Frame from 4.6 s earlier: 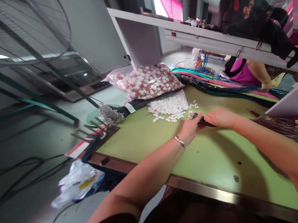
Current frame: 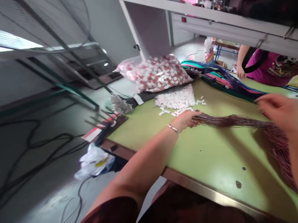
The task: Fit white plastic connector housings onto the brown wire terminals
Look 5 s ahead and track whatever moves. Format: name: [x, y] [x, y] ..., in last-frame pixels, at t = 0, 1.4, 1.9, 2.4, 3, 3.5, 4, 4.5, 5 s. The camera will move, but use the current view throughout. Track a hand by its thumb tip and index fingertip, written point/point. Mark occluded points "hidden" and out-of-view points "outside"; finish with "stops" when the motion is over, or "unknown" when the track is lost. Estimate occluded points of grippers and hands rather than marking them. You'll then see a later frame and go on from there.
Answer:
white connector housing: hidden [182, 109] [195, 118] [193, 118] [196, 122] stops
left hand: [204, 113]/[202, 118] [185, 109]/[185, 109] [194, 114]/[194, 116] [195, 118]/[195, 116] [197, 123]/[198, 121] [198, 125]/[199, 123] [196, 124]/[198, 123] stops
right hand: [257, 101]/[249, 102] [202, 119]/[202, 122] [203, 120]/[202, 122] [204, 119]/[203, 121] [202, 122]/[199, 124] [201, 125]/[201, 127] [201, 125]/[200, 127] [202, 124]/[202, 126] [203, 123]/[202, 125]

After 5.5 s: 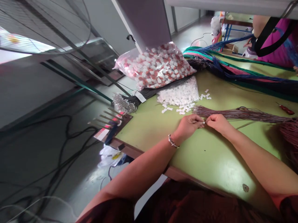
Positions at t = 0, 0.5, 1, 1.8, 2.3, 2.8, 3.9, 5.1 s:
white connector housing: [203, 123] [204, 122] [203, 122] [205, 122] [200, 132] [200, 143] stops
brown wire: [240, 128] [239, 128] [239, 128] [241, 127] [239, 126] [234, 131] stops
left hand: [204, 123]/[203, 123] [205, 123]/[204, 124] [204, 123]/[203, 123] [204, 124]/[205, 125] [201, 132]/[201, 133] unknown
right hand: [208, 123]/[207, 126] [207, 124]/[208, 127] [208, 123]/[208, 125] [208, 123]/[208, 126] [206, 125]/[206, 127] [202, 123]/[202, 124] [208, 119]/[208, 119] [208, 119]/[208, 119]

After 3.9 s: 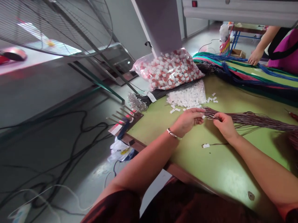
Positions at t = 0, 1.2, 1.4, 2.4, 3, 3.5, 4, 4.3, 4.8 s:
white connector housing: [203, 116] [204, 119] [204, 119] [207, 122] stops
left hand: [202, 116]/[203, 114] [207, 120]/[206, 118] [207, 121]/[206, 119] [213, 123]/[208, 123] [212, 122]/[207, 121] [212, 123]/[208, 120] [210, 121]/[207, 121] stops

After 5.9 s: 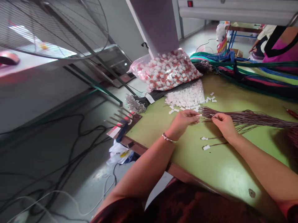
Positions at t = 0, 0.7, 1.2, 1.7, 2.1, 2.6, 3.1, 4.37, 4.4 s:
white connector housing: [200, 116] [203, 118] [207, 121] [209, 122] [207, 147] [201, 132] stops
white connector housing: hidden hidden hidden hidden hidden hidden [201, 117] [208, 120] [208, 120]
brown wire: [215, 116] [215, 119] [215, 123] [215, 123] [220, 140] [212, 130] stops
left hand: [199, 116]/[197, 114] [205, 121]/[204, 118] [208, 122]/[204, 121] [209, 122]/[206, 121] [205, 144]/[206, 144] [191, 114]/[192, 112] [201, 117]/[201, 115] [209, 120]/[207, 119] [209, 121]/[207, 119]
right hand: [212, 118]/[214, 122] [213, 121]/[213, 123] [212, 125]/[211, 125] [210, 124]/[211, 126] [209, 121]/[208, 121] [211, 122]/[210, 123] [211, 120]/[211, 122] [213, 123]/[212, 124] [212, 123]/[212, 124]

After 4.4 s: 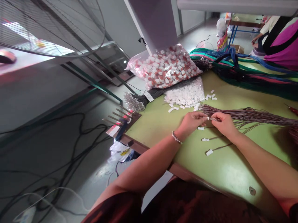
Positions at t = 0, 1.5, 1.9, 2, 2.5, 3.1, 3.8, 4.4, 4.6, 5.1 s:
white connector housing: [208, 118] [203, 133] stops
white connector housing: hidden [192, 111] [205, 117] stops
brown wire: [215, 120] [215, 131] stops
left hand: [209, 119]/[207, 118] [192, 112]/[191, 113] [206, 115]/[204, 118] [206, 115]/[203, 119] [208, 121]/[207, 119] stops

